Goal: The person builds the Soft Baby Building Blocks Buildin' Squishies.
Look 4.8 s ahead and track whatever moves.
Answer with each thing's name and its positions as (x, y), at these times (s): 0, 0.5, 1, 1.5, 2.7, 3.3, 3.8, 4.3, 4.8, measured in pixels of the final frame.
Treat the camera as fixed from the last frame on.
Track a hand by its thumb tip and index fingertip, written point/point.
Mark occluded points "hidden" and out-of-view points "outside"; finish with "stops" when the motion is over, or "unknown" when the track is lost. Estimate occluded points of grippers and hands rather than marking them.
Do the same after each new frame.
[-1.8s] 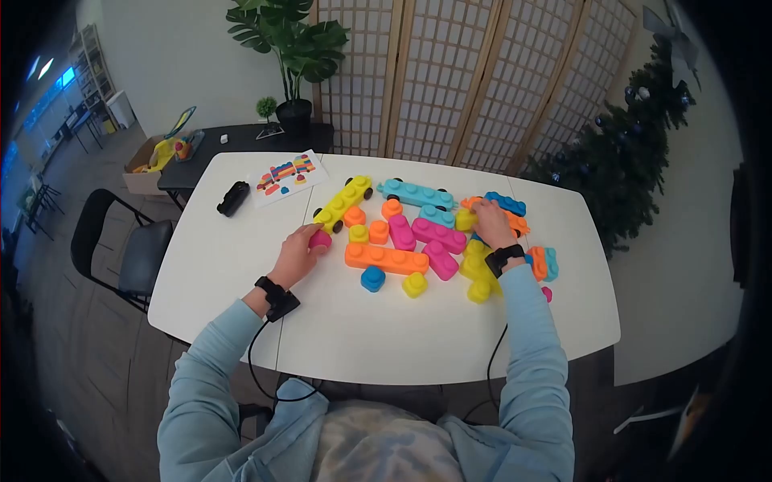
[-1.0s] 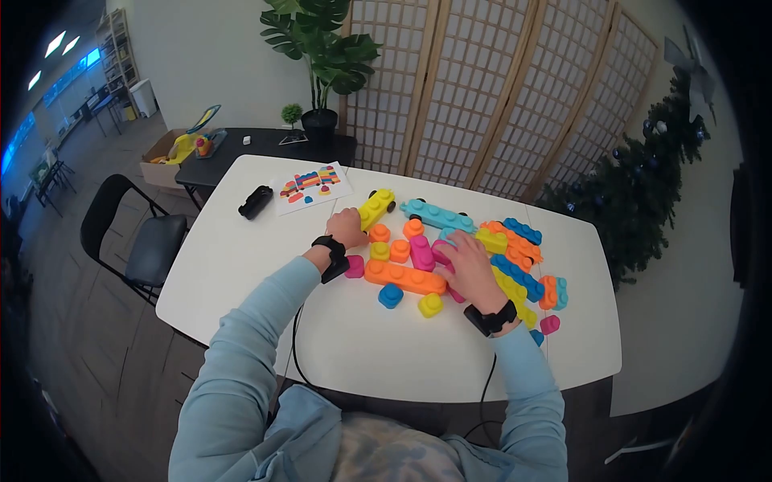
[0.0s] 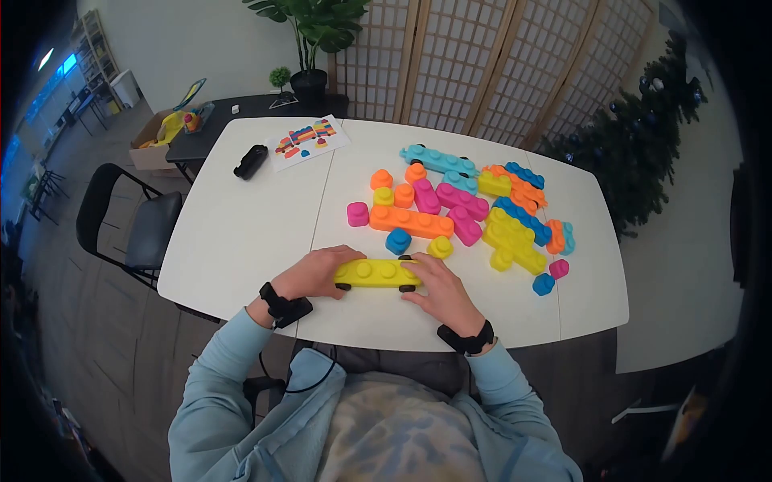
yellow wheeled base: (376, 274) (377, 272) (376, 272) (379, 271) (381, 272) (352, 278) (374, 269) (392, 273) (391, 275)
pink one-stud block: (358, 214) (358, 214) (358, 214) (358, 214) (355, 205) (348, 262) (354, 263) stops
left hand: (341, 292)/(363, 255) (235, 239)/(239, 200) (109, 184)/(111, 151) (352, 291)/(341, 243) (353, 289)/(345, 247) (354, 286)/(346, 252) (357, 285)/(348, 246) (362, 283)/(357, 243) (358, 278)/(354, 248)
right hand: (405, 293)/(406, 263) (410, 291)/(409, 264) (409, 291)/(408, 261) (412, 287)/(412, 257) (359, 214)/(354, 189) (353, 274)/(347, 250) (360, 270)/(356, 239) (475, 213)/(482, 203) (476, 212)/(478, 193)

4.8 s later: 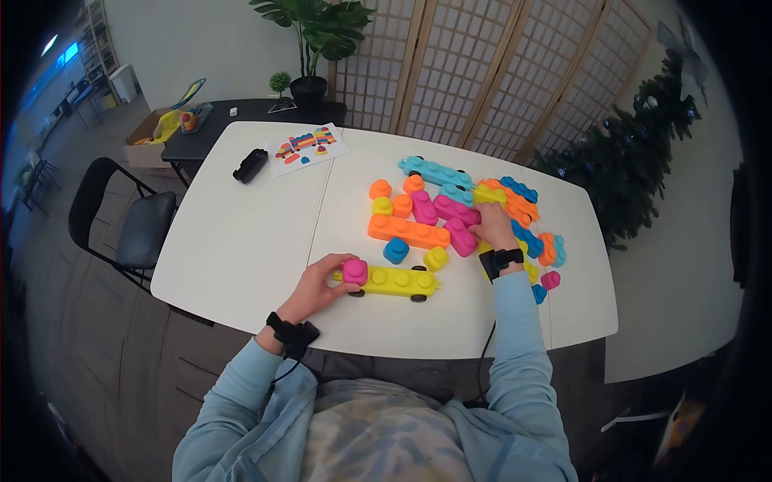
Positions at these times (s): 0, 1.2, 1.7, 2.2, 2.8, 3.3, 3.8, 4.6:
pink three-stud block: (457, 211) (403, 276) (393, 278) (397, 275) stops
yellow one-stud block: (437, 258) (437, 258) (437, 258) (437, 258) (437, 258) (435, 258) (396, 263) (382, 272)
right hand: (472, 224)/(474, 205) (426, 290)/(417, 261) (397, 302)/(397, 249) (376, 309)/(369, 262) (434, 267)/(443, 246) (437, 262)/(444, 246) (403, 275)/(399, 244) (388, 283)/(381, 255)

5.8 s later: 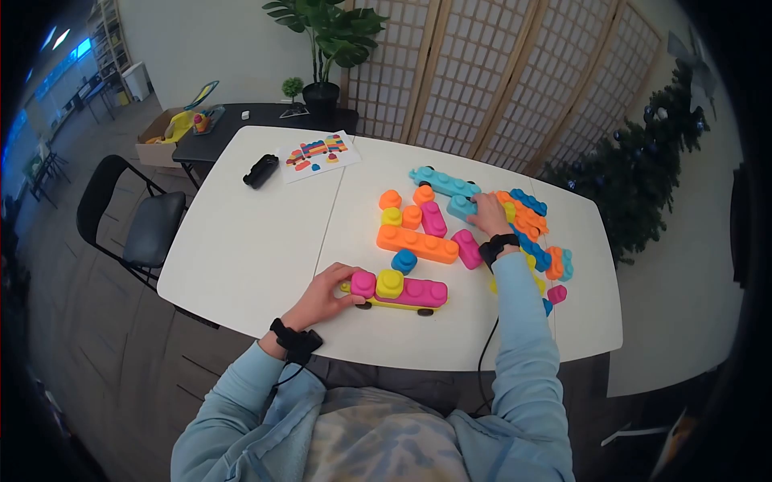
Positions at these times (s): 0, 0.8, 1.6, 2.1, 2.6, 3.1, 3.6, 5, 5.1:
light blue two-stud block: (462, 208) (431, 277) (426, 288) (426, 287) (425, 289) (426, 288) (427, 295) stops
orange one-stud block: (411, 217) (411, 217) (411, 217) (411, 217) (411, 215) (417, 207) (420, 278) stops
right hand: (469, 217)/(472, 196) (442, 294)/(435, 257) (436, 302)/(430, 274) (435, 302)/(429, 272) (418, 222)/(415, 197) (420, 216)/(419, 198) (418, 288)/(418, 263) (432, 201)/(439, 187) (425, 197)/(432, 181)

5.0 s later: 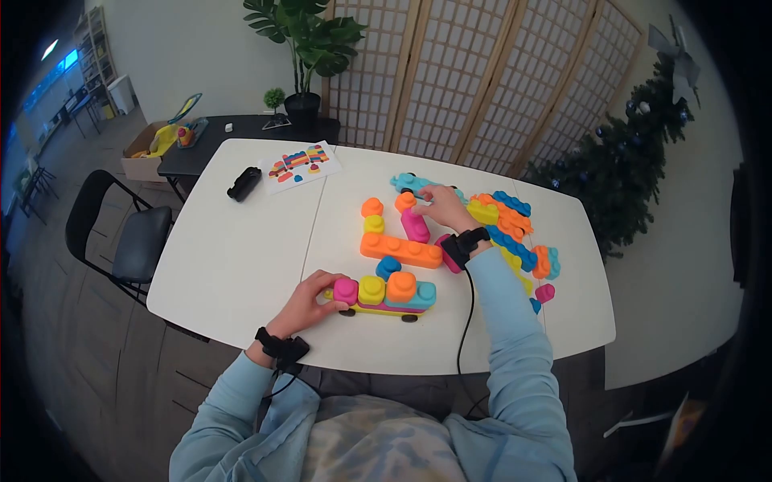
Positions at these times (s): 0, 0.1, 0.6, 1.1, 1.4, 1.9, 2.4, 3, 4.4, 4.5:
yellow wheeled base: (379, 312) (379, 312) (378, 311) (379, 311) (379, 311) (372, 310) (331, 307) (316, 265) (356, 222) (357, 221)
pink one-stud block: (345, 290) (346, 290) (346, 289) (346, 290) (346, 290) (338, 289) (292, 285) (278, 246) (326, 203) (327, 204)
pink three-stud block: (390, 308) (390, 309) (389, 307) (390, 308) (390, 308) (382, 307) (340, 304) (324, 259) (364, 213) (364, 214)
yellow one-stud block: (372, 289) (372, 289) (372, 289) (372, 289) (372, 289) (363, 288) (313, 284) (297, 241) (343, 196) (344, 196)
light blue two-stud block: (417, 298) (417, 298) (417, 298) (412, 302) (409, 303) (400, 303) (351, 298) (334, 252) (374, 204) (375, 205)
orange one-stud block: (402, 286) (401, 287) (401, 286) (402, 285) (402, 286) (393, 285) (339, 280) (320, 232) (366, 186) (367, 186)
orange one-stud block: (405, 202) (405, 201) (408, 190) (435, 284) (427, 291) (421, 291) (369, 283) (348, 235) (388, 187) (389, 188)
orange one-stud block: (372, 207) (372, 207) (372, 207) (372, 207) (372, 207) (372, 207) (372, 207) (376, 212) (404, 223) (405, 223)
yellow one-stud block: (374, 224) (374, 224) (374, 224) (374, 224) (374, 224) (374, 224) (374, 224) (372, 228) (408, 237) (411, 237)
long orange four-stud block: (402, 251) (402, 251) (402, 251) (402, 251) (402, 251) (402, 251) (402, 251) (380, 249) (389, 254) (393, 254)
blue one-stud block: (388, 268) (388, 268) (388, 268) (388, 268) (388, 268) (388, 268) (388, 268) (392, 272) (394, 282) (397, 281)
pink two-stud block: (415, 225) (415, 225) (415, 225) (415, 225) (415, 225) (415, 225) (416, 222) (418, 218) (431, 213) (431, 213)
left hand: (346, 304)/(345, 277) (345, 304)/(345, 277) (347, 304)/(346, 277) (345, 303)/(345, 276) (344, 304)/(344, 276) (349, 310)/(346, 276) (308, 305)/(302, 274) (290, 264)/(284, 235) (336, 218)/(328, 194) (337, 220)/(328, 193)
right hand: (414, 207)/(421, 193) (407, 203)/(413, 187) (409, 192)/(407, 174) (444, 292)/(434, 265) (433, 297)/(425, 272) (424, 300)/(415, 271) (385, 245)/(380, 205) (387, 259)/(373, 233) (394, 292)/(386, 267) (400, 291)/(391, 270)

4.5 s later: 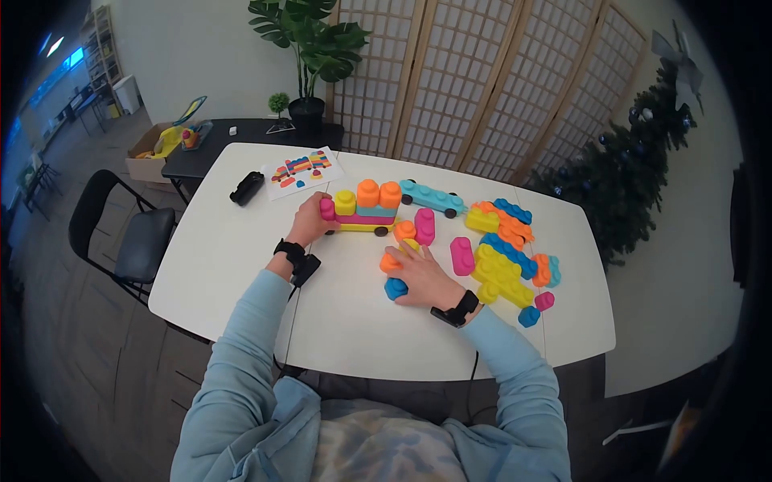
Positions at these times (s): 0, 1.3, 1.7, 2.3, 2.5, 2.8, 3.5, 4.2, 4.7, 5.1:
yellow one-stud block: (411, 245) (434, 247) stops
long orange four-stud block: (393, 261) (446, 273) (446, 273) (446, 273) (443, 271) (442, 270) (396, 298) (382, 303) stops
blue one-stud block: (396, 288) (430, 285) stops
light blue wheeled base: (432, 198) (433, 170) (410, 260) (380, 308) (387, 308) (386, 308) (384, 315) stops
left hand: (338, 226)/(330, 200) (415, 251)/(416, 221) (348, 295)/(346, 245) (346, 324)/(356, 281) (350, 324)/(357, 281) (353, 324)/(358, 280) (351, 322)/(354, 282) (351, 324)/(357, 282) (355, 315)/(354, 283) (354, 317)/(355, 283)
right hand: (399, 297)/(391, 277) (446, 192)/(453, 176) (432, 285)/(433, 251) (400, 322)/(401, 296) (451, 282)/(458, 263) (456, 284)/(461, 264) (413, 314)/(417, 283) (402, 316)/(397, 288) (422, 299)/(415, 274) (438, 291)/(426, 271)

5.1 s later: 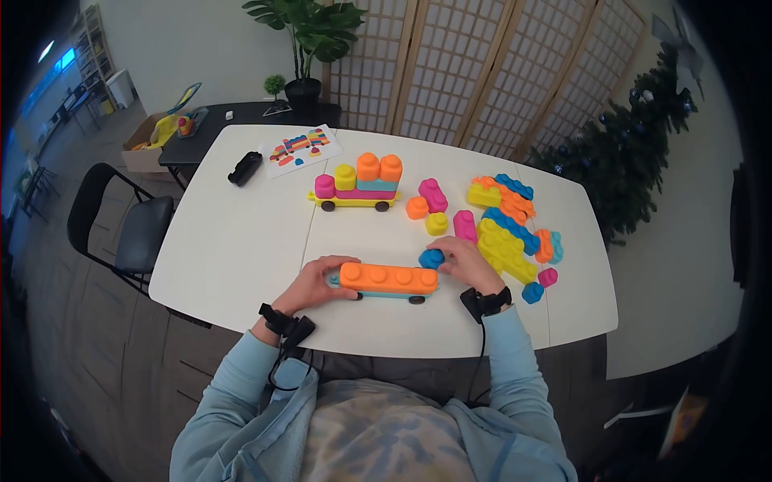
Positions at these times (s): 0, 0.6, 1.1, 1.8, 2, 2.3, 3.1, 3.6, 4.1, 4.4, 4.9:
blue one-stud block: (432, 258) (364, 264) (353, 270) stops
yellow two-stud block: (484, 195) (484, 195) (484, 195) (484, 195) (484, 195) (481, 195) (462, 196) stops
right hand: (441, 265)/(429, 246) (368, 271)/(368, 246) (357, 280)/(354, 256) (506, 245)/(514, 228) (507, 225)/(517, 207) (486, 197)/(492, 178) (468, 203)/(471, 189) (530, 236)/(534, 226) (513, 266)/(518, 251) (513, 245)/(516, 232) (509, 248)/(514, 233)

